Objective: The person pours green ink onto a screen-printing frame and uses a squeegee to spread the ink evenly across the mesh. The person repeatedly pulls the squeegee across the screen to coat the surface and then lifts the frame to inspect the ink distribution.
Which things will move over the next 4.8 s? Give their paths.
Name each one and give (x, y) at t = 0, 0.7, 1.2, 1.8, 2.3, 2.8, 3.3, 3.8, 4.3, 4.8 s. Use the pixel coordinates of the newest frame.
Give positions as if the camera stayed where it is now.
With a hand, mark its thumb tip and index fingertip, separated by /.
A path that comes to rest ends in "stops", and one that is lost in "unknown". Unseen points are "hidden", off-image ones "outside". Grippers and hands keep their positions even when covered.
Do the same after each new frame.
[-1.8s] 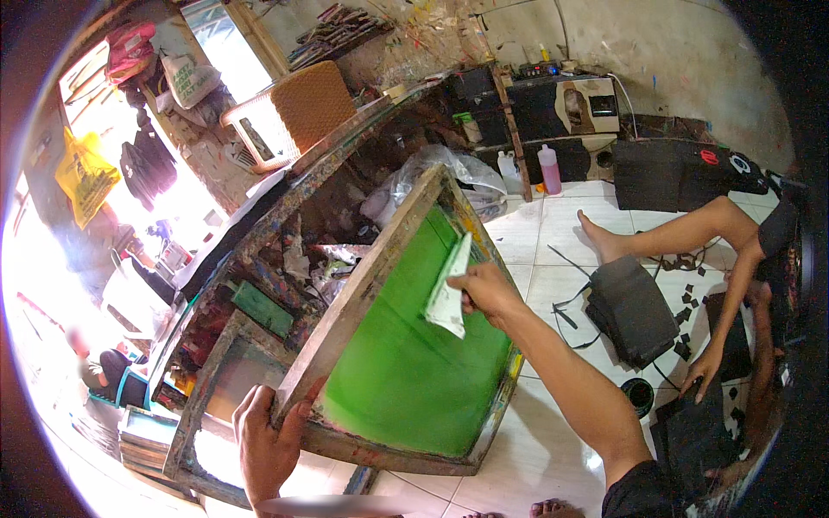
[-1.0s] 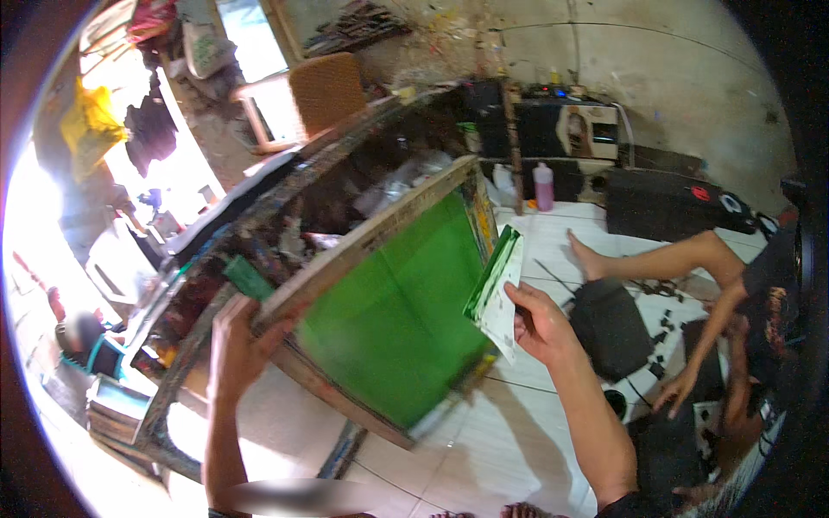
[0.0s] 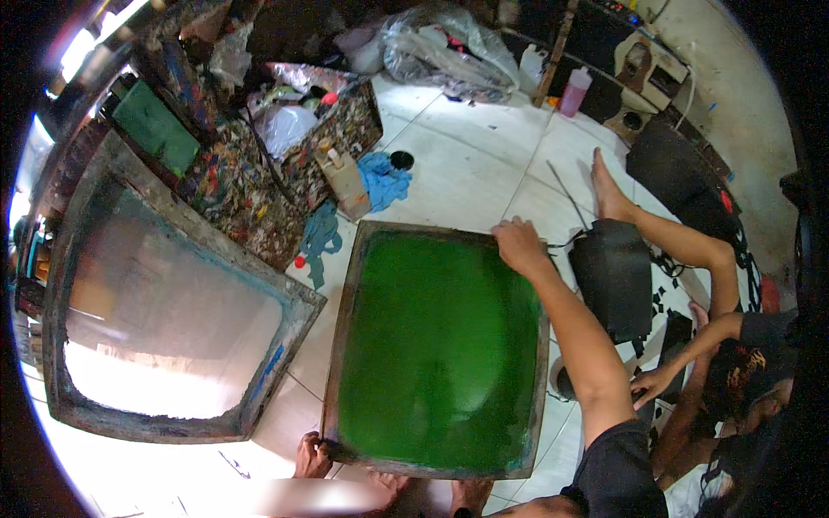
wooden screen frame with green mesh: (438, 347) (442, 350) (444, 347) (438, 350) (447, 337) (437, 345) (441, 346) (444, 346) (458, 353) (358, 286)
white flat squeegee: (492, 236) (474, 396) (455, 446) (415, 240) (380, 437) (429, 353) (447, 267) (413, 468) (732, 337) (551, 302)
left hand: (322, 451)/(320, 442) (330, 449)/(327, 442) (330, 447)/(329, 440) (344, 456)/(337, 447) (338, 448)/(331, 438) (337, 449)/(332, 443) (338, 453)/(330, 446) (333, 448)/(331, 442) (183, 383)/(149, 329) (110, 357)/(109, 328)
right hand: (504, 238)/(499, 235) (502, 408)/(492, 393) (479, 451)/(482, 450) (434, 248)/(428, 243) (407, 449)/(402, 441) (446, 360)/(449, 357) (471, 274)/(471, 275) (448, 478)/(445, 470) (731, 351)/(720, 345) (557, 328)/(555, 318)

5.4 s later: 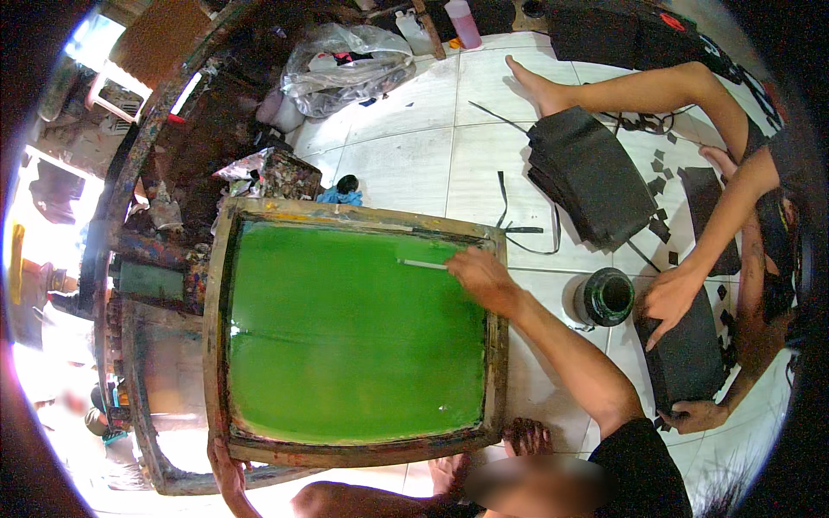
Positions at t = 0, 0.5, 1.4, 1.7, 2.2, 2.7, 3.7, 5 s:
wooden screen frame with green mesh: (356, 333) (356, 333) (347, 327) (347, 321) (316, 337) (305, 327) (454, 314) (468, 317)
white flat squeegee: (434, 265) (432, 422) (358, 307) (363, 449) (270, 197) (268, 424) (742, 248) (454, 455)
left hand: (212, 435)/(217, 424) (212, 437)/(216, 427) (208, 453)/(203, 441) (214, 452)/(209, 441) (219, 461)/(213, 448) (213, 463)/(221, 451) (340, 448)/(332, 435) (411, 445)/(405, 439)
right hand: (459, 274)/(449, 265) (460, 434)/(447, 421) (394, 318)/(382, 308) (388, 459)/(375, 449) (302, 206)/(299, 203) (318, 439)/(294, 424) (753, 271)/(743, 242) (464, 453)/(470, 450)

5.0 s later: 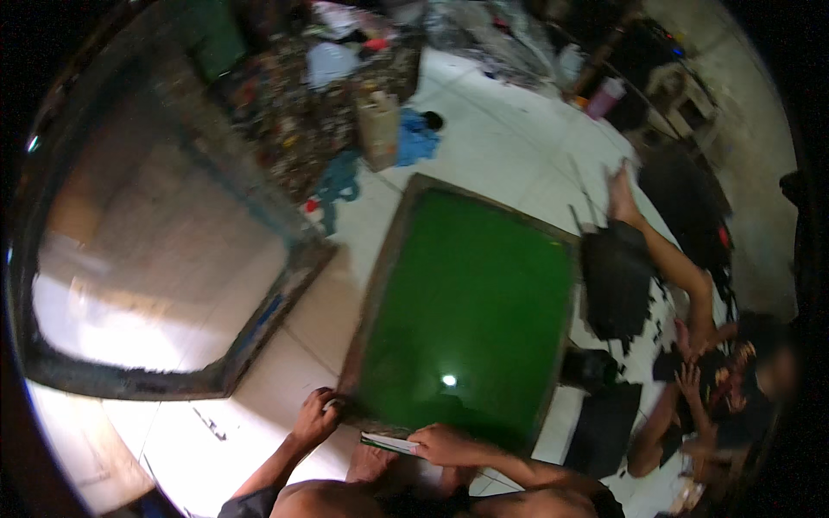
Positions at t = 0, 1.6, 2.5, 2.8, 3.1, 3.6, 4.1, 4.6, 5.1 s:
white flat squeegee: (395, 444) (522, 227) (450, 453) (629, 404) (597, 383) (594, 387) (620, 379) (541, 419) (527, 231)
left hand: (337, 412)/(337, 404) (337, 413)/(335, 404) (335, 412)/(335, 404) (328, 400)/(324, 392) (334, 405)/(328, 392) (321, 401)/(318, 389) (326, 398)/(317, 384) (320, 402)/(313, 387) (329, 411)/(328, 402)
right hand: (412, 446)/(412, 444) (545, 243)/(541, 235) (474, 467)/(471, 461) (624, 418)/(623, 404) (596, 404)/(602, 387) (597, 413)/(603, 390) (624, 387)/(621, 381) (541, 432)/(541, 431) (541, 241)/(540, 240)

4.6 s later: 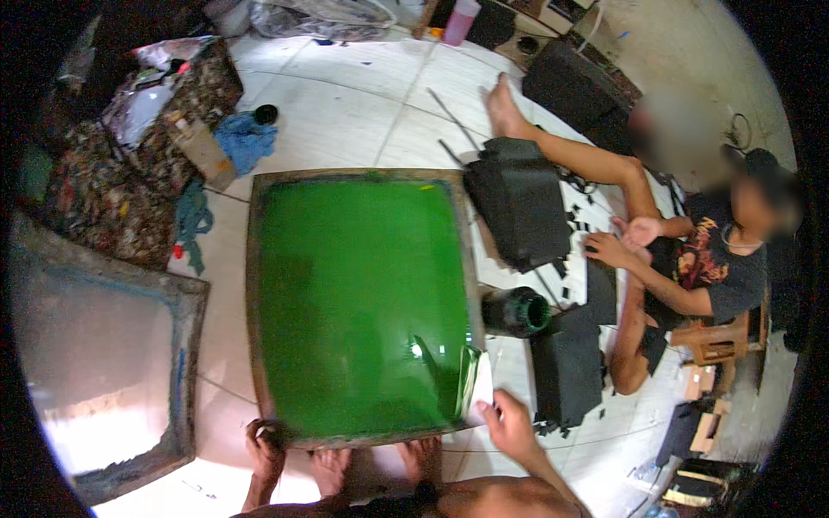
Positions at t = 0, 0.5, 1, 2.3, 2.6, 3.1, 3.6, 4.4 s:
wooden screen frame with green mesh: (365, 306) (365, 305) (364, 307) (220, 200) (217, 267) (215, 304) (213, 309) (220, 290)
white flat squeegee: (477, 385) (393, 187) (422, 393) (544, 323) (469, 312) (330, 206) (302, 361) (290, 150)
left hand: (268, 432)/(258, 419) (279, 437)/(271, 431) (281, 437)/(270, 427) (59, 377)/(39, 338) unknown
right hand: (480, 399)/(482, 397) (411, 192)/(411, 191) (452, 398)/(444, 388) (556, 350)/(557, 332) (491, 334)/(491, 321) (357, 223)/(354, 213) (344, 371)/(325, 354) (317, 181)/(316, 174)

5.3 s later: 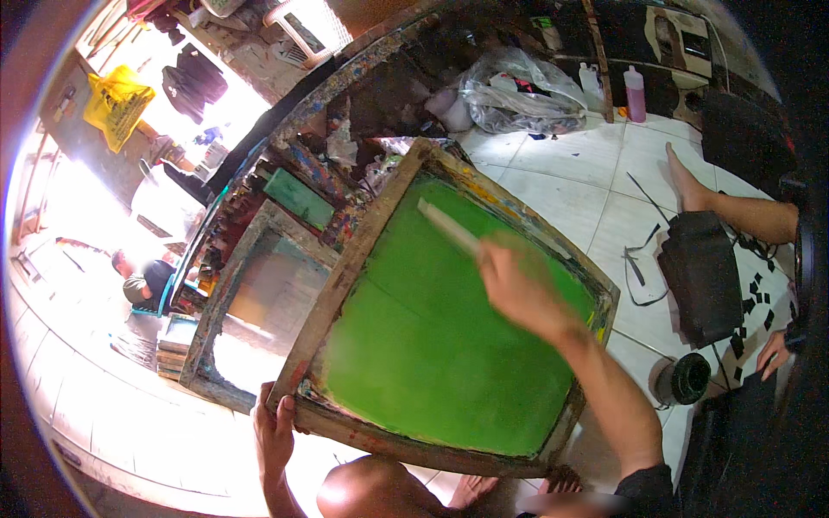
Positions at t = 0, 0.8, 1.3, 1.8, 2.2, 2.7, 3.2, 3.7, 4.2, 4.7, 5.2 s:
wooden screen frame with green mesh: (447, 317) (455, 313) (461, 323) (452, 336) (461, 317) (509, 238) (565, 359) (568, 364) (566, 357) (570, 364) (573, 364)
white flat squeegee: (453, 229) (360, 416) (568, 293) (529, 358) (487, 446) (632, 408) (727, 278) (534, 254) (503, 448) (577, 254) (551, 488)
left hand: (288, 394)/(286, 388) (288, 394)/(289, 390) (284, 374)/(279, 366) (275, 367)/(271, 362) (275, 354)/(266, 344) (283, 313)/(253, 272) (423, 445)/(424, 440) (458, 464)/(461, 455) (462, 464)/(464, 454) (456, 462)/(457, 453) (456, 462)/(458, 455)
right hand: (485, 275)/(486, 272) (378, 432)/(375, 422) (574, 316)/(575, 308) (552, 379)/(548, 364) (501, 457)/(504, 452) (637, 427)/(635, 422) (732, 327)/(735, 311) (554, 259)/(547, 255) (520, 454)/(521, 447) (594, 261)/(588, 258) (575, 473)/(574, 467)

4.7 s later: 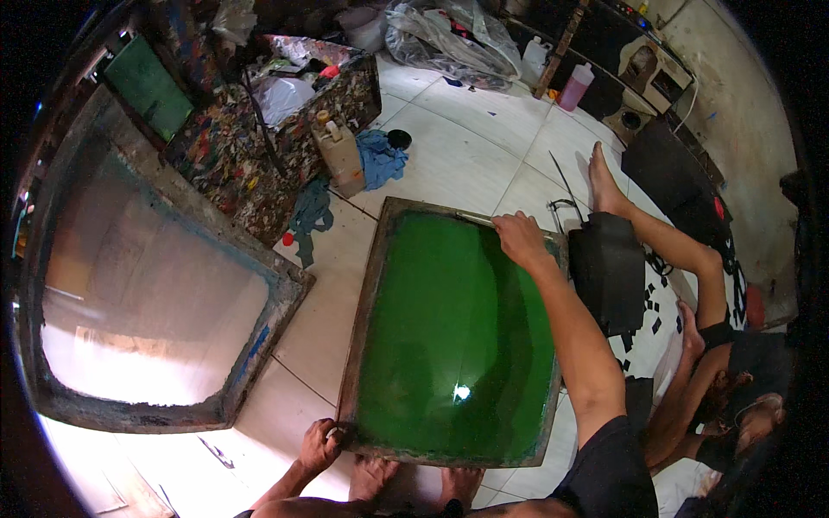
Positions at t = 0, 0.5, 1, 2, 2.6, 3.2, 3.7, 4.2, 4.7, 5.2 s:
wooden screen frame with green mesh: (456, 334) (458, 334) (457, 338) (489, 337) (380, 239) (335, 279) (322, 294) (337, 282) (341, 270) (369, 260)
white flat squeegee: (482, 219) (458, 468) (510, 254) (677, 415) (617, 381) (482, 245) (416, 320) (399, 393) (380, 269) (415, 163)
left hand: (340, 442)/(341, 434) (340, 441)/(341, 435) (336, 439)/(336, 436) (237, 347)/(231, 312) (215, 330)/(210, 282) (116, 347)/(123, 326) (125, 349)/(129, 336) (127, 362)/(124, 339) (130, 372)/(110, 346) (170, 385)/(164, 368)
right hand: (501, 232)/(494, 226) (481, 452)/(476, 445) (533, 264)/(524, 256) (663, 423)/(670, 408) (618, 412)/(622, 392) (498, 268)/(496, 254) (446, 340)/(436, 322) (428, 393)/(418, 387) (410, 301)/(402, 281) (439, 219)/(432, 211)

